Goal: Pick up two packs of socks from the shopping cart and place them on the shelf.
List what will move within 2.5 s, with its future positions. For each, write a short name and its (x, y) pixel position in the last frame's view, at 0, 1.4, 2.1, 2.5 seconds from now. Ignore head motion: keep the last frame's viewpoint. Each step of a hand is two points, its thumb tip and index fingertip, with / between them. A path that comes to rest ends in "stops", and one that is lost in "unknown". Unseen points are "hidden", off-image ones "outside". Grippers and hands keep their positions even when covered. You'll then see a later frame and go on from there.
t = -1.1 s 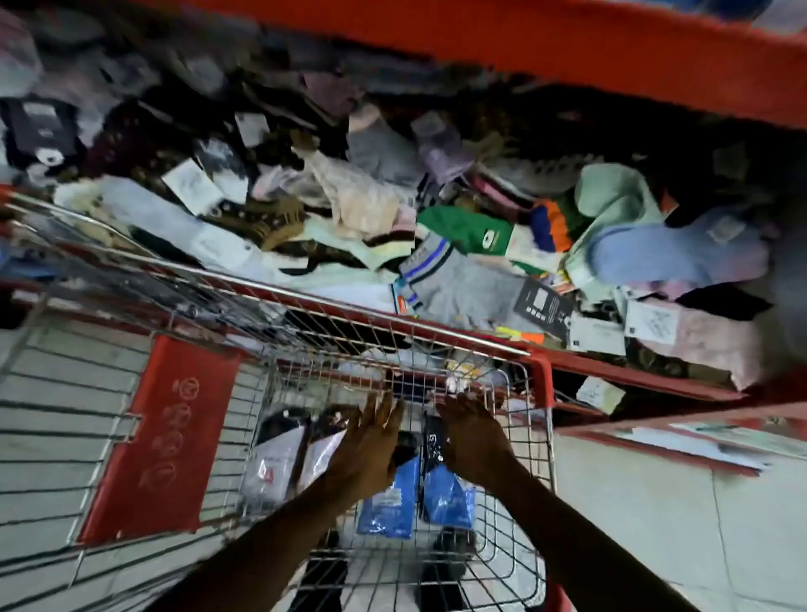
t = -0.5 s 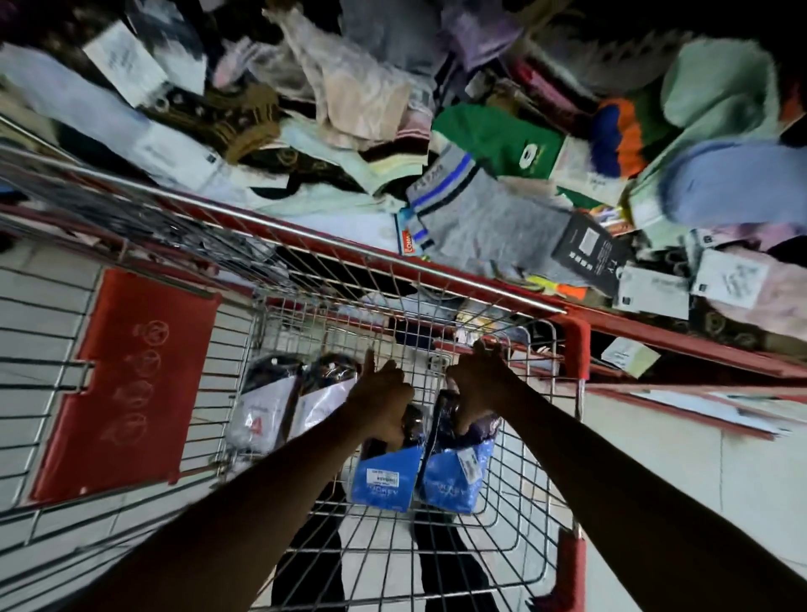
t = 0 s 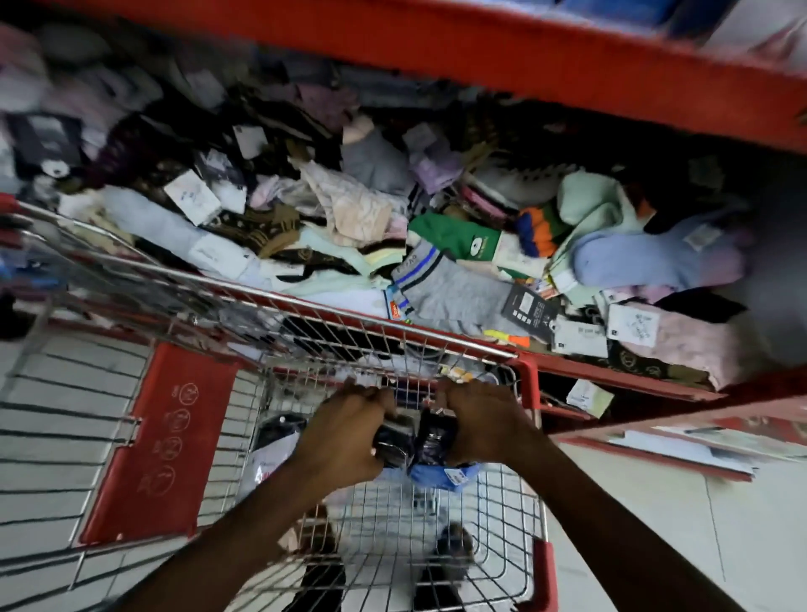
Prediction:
blue and black Jockey sock pack: (395, 444) outside outside outside
blue and black Jockey sock pack: (441, 450) outside outside outside
left hand: (387, 462)/(392, 416) outside outside outside
right hand: (434, 448)/(437, 397) outside outside outside

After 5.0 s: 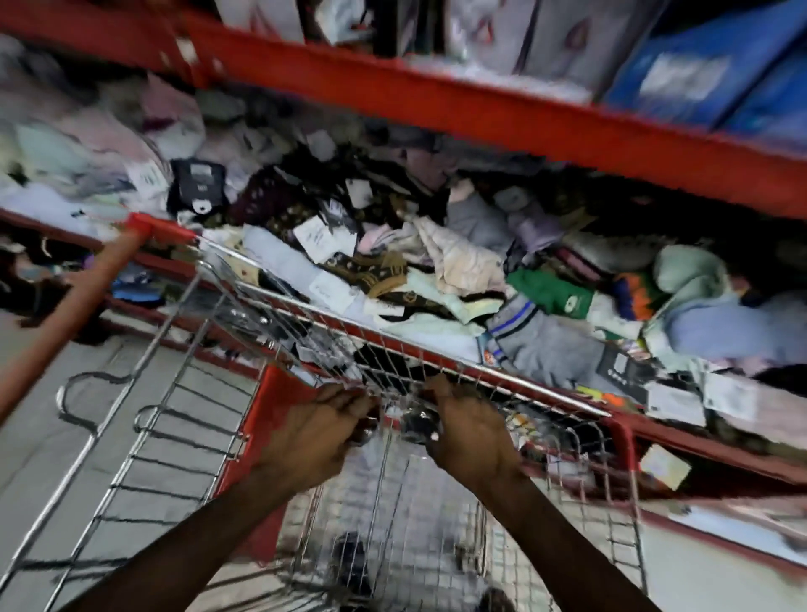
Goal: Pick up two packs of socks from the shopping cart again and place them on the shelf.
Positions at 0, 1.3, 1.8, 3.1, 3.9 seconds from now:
grey and black Reebok sock pack: (362, 424) outside outside outside outside
grey and black Reebok sock pack: (420, 421) outside outside outside outside
left hand: (346, 442)/(376, 395) outside outside outside outside
right hand: (426, 434)/(428, 380) outside outside outside outside

